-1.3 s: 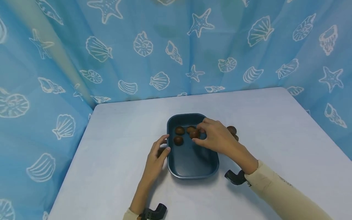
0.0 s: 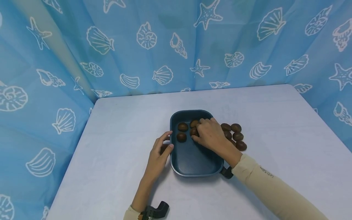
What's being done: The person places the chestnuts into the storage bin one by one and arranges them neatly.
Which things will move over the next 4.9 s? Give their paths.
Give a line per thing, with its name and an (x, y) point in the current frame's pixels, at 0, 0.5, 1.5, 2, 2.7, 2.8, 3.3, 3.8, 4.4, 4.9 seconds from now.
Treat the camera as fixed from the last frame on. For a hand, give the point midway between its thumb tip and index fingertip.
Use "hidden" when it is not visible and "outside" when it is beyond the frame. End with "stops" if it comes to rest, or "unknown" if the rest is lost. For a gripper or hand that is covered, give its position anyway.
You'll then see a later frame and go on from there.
brown chestnut: (241, 145) (241, 145) (241, 145) (241, 145) (242, 146) (242, 146) (236, 142) (211, 141) (188, 143) (183, 143)
right hand: (198, 134) (199, 131) (230, 136) (241, 142) (242, 146) (242, 146) (237, 142) (212, 142) (191, 144) (187, 146)

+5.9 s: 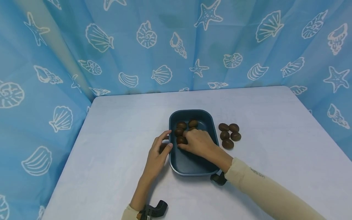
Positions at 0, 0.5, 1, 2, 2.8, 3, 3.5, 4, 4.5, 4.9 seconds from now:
brown chestnut: (228, 144) (228, 144) (228, 144) (228, 144) (230, 144) (231, 143) (235, 138) (228, 137) (220, 135) (210, 132)
right hand: (185, 143) (195, 134) (219, 133) (232, 143) (232, 144) (233, 144) (234, 139) (229, 140) (222, 136) (211, 132)

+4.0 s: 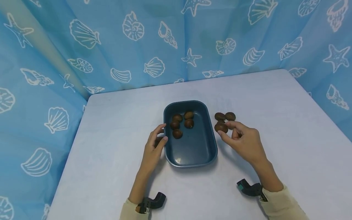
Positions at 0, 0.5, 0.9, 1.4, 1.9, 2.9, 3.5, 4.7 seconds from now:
brown chestnut: (221, 128) (213, 126) (203, 123) (193, 125) (189, 128) (189, 132) stops
right hand: (223, 130) (215, 127) (204, 123) (196, 125) (192, 129) (191, 131) (206, 123) (232, 122)

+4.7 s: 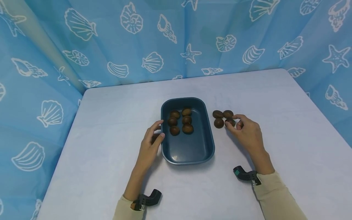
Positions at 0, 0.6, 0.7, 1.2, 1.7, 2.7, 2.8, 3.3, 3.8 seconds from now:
brown chestnut: (230, 123) (230, 123) (230, 123) (232, 122) (226, 121) (189, 132) (186, 132) (178, 137) (174, 139)
right hand: (230, 121) (232, 122) (232, 122) (233, 123) (227, 122) (191, 133) (188, 133) (180, 137) (178, 139)

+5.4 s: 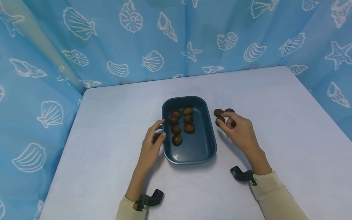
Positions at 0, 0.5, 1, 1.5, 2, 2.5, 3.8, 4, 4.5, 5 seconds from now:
brown chestnut: (220, 121) (220, 121) (220, 121) (222, 122) (221, 120) (213, 120) (187, 134) stops
right hand: (220, 119) (223, 121) (223, 122) (223, 121) (222, 120) (214, 122) (188, 134) stops

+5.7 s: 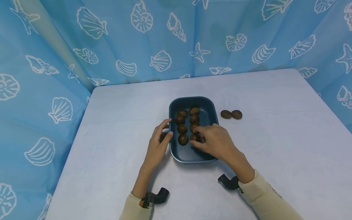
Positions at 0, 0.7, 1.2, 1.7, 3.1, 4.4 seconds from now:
right hand: (194, 137) (220, 117) (234, 113) (241, 115) stops

